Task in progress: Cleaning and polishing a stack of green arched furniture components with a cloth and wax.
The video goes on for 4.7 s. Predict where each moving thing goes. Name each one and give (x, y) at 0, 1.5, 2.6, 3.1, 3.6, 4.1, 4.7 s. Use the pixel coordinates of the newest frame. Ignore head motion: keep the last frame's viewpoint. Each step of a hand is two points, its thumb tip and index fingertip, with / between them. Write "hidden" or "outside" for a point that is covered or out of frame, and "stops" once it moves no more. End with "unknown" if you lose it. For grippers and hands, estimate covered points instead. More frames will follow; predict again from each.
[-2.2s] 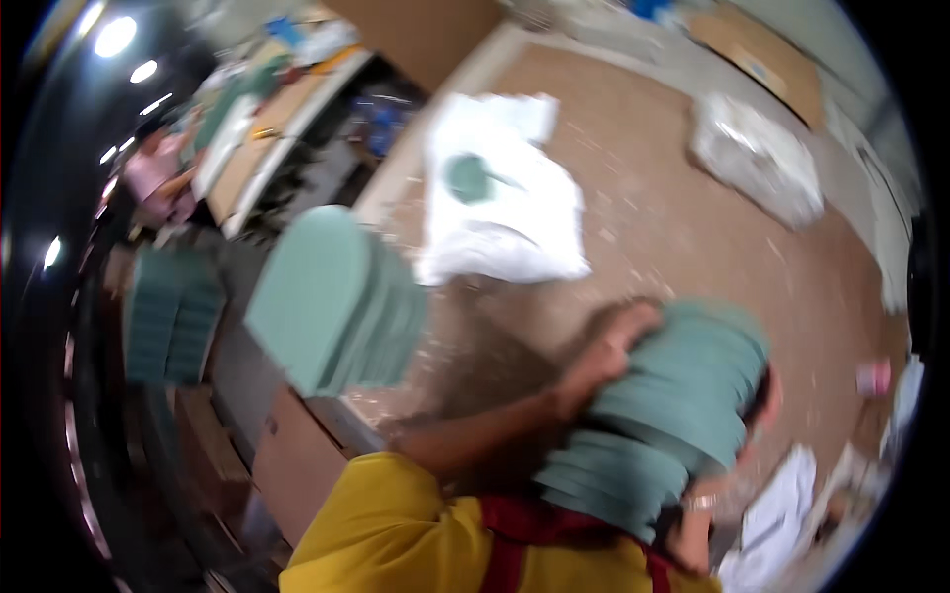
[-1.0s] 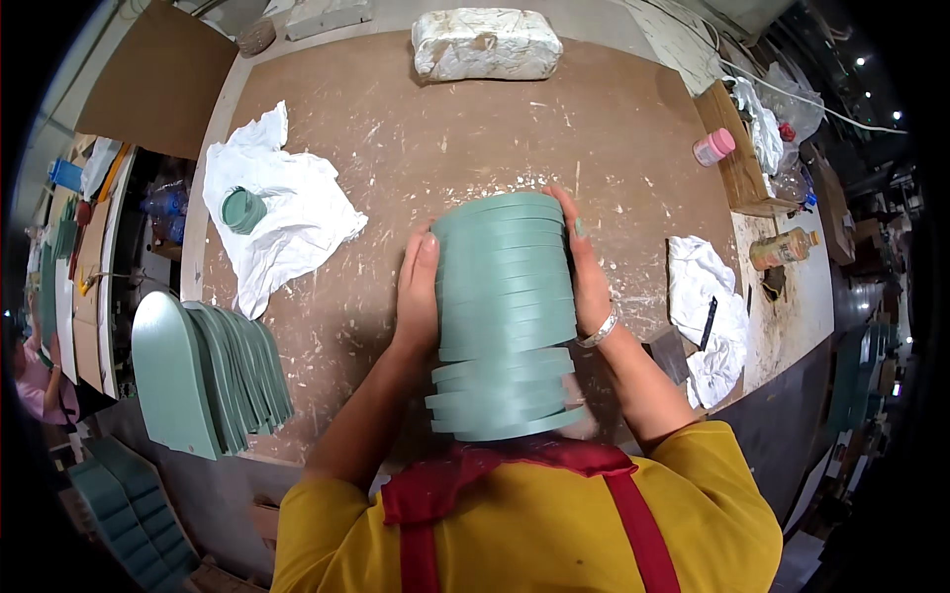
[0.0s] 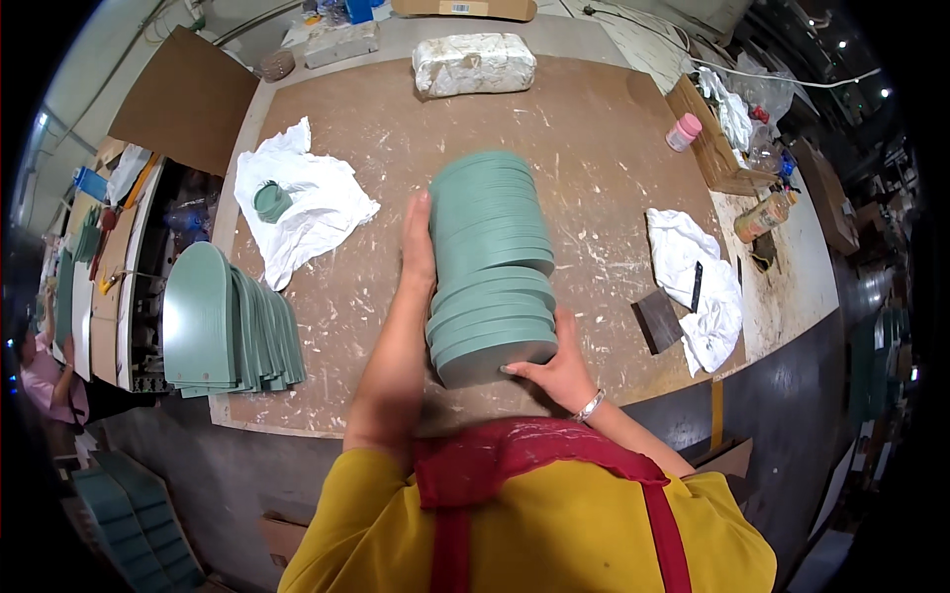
large stack of green arched panels: (490, 267) (496, 131) (502, 143) (503, 144) (501, 107) stops
left hand: (420, 196)/(442, 191) (416, 142)/(428, 139) (448, 127)/(457, 137) (456, 114)/(472, 129) (478, 269)/(479, 247) (143, 322)/(148, 314) (188, 325)/(188, 309)
right hand: (510, 370)/(551, 301) (554, 150)/(557, 140) (555, 109)/(532, 122) (532, 98)/(530, 105) (537, 229)/(530, 199) (298, 281)/(297, 278) (219, 313)/(230, 273)

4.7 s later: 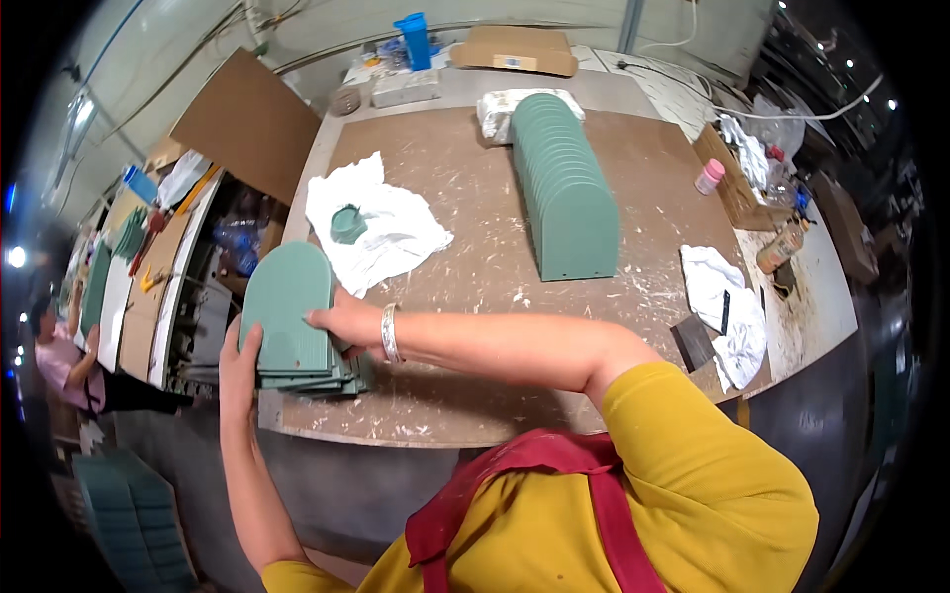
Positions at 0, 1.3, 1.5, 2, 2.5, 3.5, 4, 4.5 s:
small stack of green arched panels: (288, 311) (582, 264) (583, 268) (574, 273) (588, 257) stops
small stack of green arched panels: (315, 380) (315, 380) (315, 380) (315, 380) (315, 380) (390, 313) (595, 318) (596, 323)
left hand: (258, 330)/(254, 316) (566, 281)/(533, 247) (556, 271)/(526, 249) (554, 259)/(534, 242) (240, 323)/(228, 315) (368, 356)/(320, 328) (566, 344)/(534, 304) (565, 316)/(537, 295)
right hand: (300, 320)/(308, 287) (610, 279)/(626, 228) (626, 249)/(630, 233) (614, 253)/(613, 242) (464, 332)/(450, 308) (433, 335)/(444, 274) (618, 332)/(635, 286) (628, 294)/(627, 273)

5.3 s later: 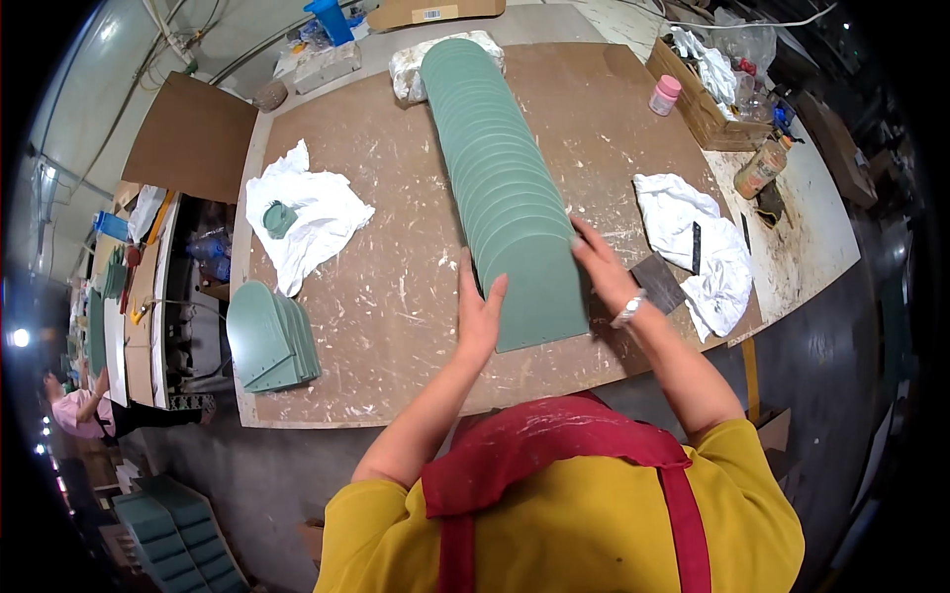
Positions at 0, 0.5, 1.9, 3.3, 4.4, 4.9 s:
white cloth: (696, 249) (696, 249) (711, 240) (604, 172) (592, 237) (657, 266)
thin black blade: (696, 248) (691, 249) hidden (708, 172) stops
left hand: (501, 277)/(468, 255) (493, 281)/(459, 252) (508, 289)/(453, 256) (508, 284)/(455, 245) (498, 266)/(464, 237) (515, 278)/(478, 237)
right hand: (582, 244)/(583, 217) (691, 249)/(697, 255) (705, 188)/(705, 172) (601, 177)/(599, 154) (612, 281)/(601, 256) (669, 241)/(662, 227)

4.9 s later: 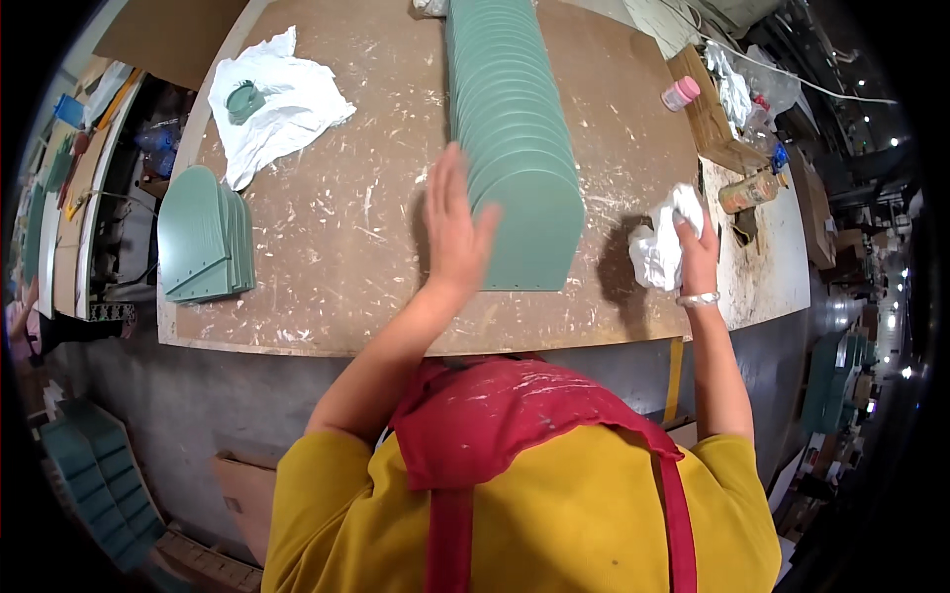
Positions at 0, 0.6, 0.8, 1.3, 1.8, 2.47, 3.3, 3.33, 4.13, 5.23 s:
white cloth: (663, 240) (463, 202) (430, 248) (435, 245) (420, 181) (507, 120) (570, 158) (572, 183) (546, 127) (491, 97)
left hand: (513, 212)/(482, 158) (488, 214)/(483, 176) (448, 241)/(438, 202) (465, 260)/(461, 217) (417, 182)/(399, 160) (493, 223)/(445, 168) (473, 221)/(430, 171) (473, 220)/(430, 171) (482, 223)/(432, 176) (500, 236)/(455, 181)
right hand: (665, 223)/(659, 208) (529, 196)/(549, 153) (529, 199)/(548, 158) (530, 196)/(552, 155) (530, 199)/(561, 152) (506, 170)/(493, 134) (553, 184)/(553, 162) (561, 200)/(558, 179) (557, 139)/(558, 124) (446, 137)/(437, 125)

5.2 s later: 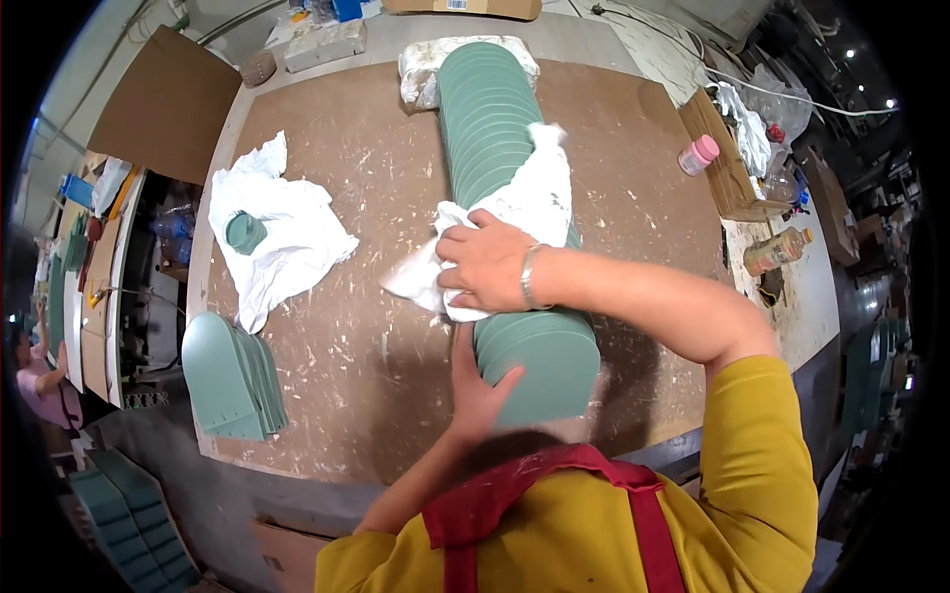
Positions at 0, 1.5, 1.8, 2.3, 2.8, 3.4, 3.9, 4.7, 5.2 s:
white cloth: (497, 230) (579, 183) (632, 185) (551, 130) (502, 96) (490, 28) (426, 66) (517, 77) (488, 49)
left hand: (519, 371)/(470, 317) (540, 366)/(505, 307) (485, 307)/(447, 256) (500, 140)/(465, 108) (500, 138)/(466, 107) (500, 38)/(492, 4) (448, 69)/(440, 62) (514, 131)/(508, 91) (476, 90)/(462, 66)
right hand: (454, 288)/(444, 267) (566, 197)/(562, 182) (635, 166)/(629, 161) (563, 145)/(558, 140) (527, 121)/(525, 106) (542, 106)/(556, 81) (512, 131)/(536, 106) (529, 105)/(538, 81) (494, 71)/(495, 56)

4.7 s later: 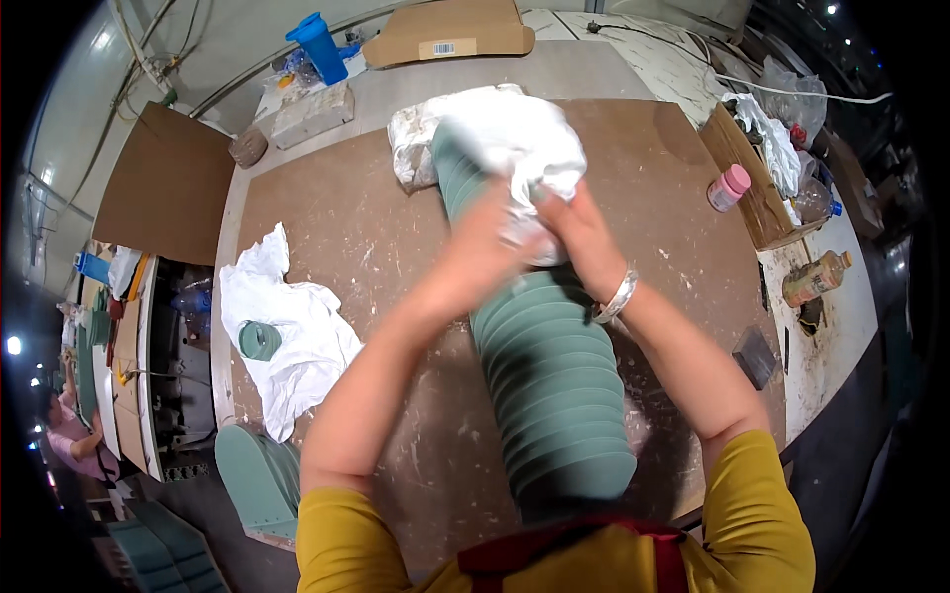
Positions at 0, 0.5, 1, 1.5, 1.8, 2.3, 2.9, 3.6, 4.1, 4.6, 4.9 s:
small stack of green arched panels: (255, 480) (255, 480) (255, 480) (255, 480) (255, 480) (255, 480) (255, 480) (261, 484) (256, 485) (248, 518) (383, 560)
white cloth: (520, 153) (482, 108) (591, 245) (572, 225) (574, 231) (646, 278) (660, 477) (491, 560) (349, 503) (357, 518) (494, 575)
left hand: (525, 226)/(511, 170) (477, 160)/(457, 131) (475, 155)/(455, 126) (517, 201)/(511, 191) (479, 173)/(481, 180) (411, 437)/(413, 421) (225, 476)/(203, 474) (241, 460)/(252, 456) (241, 473)/(252, 460) (243, 517)/(216, 492) (384, 568)/(360, 542)
right hand: (538, 192)/(545, 148) (494, 135)/(493, 113) (582, 225)/(579, 225) (567, 214)/(562, 208) (570, 228)/(572, 221) (661, 246)/(650, 237) (636, 498)/(636, 478) (463, 553)/(452, 534) (287, 487)/(303, 452) (292, 517)/(285, 466) (457, 580)/(455, 508)

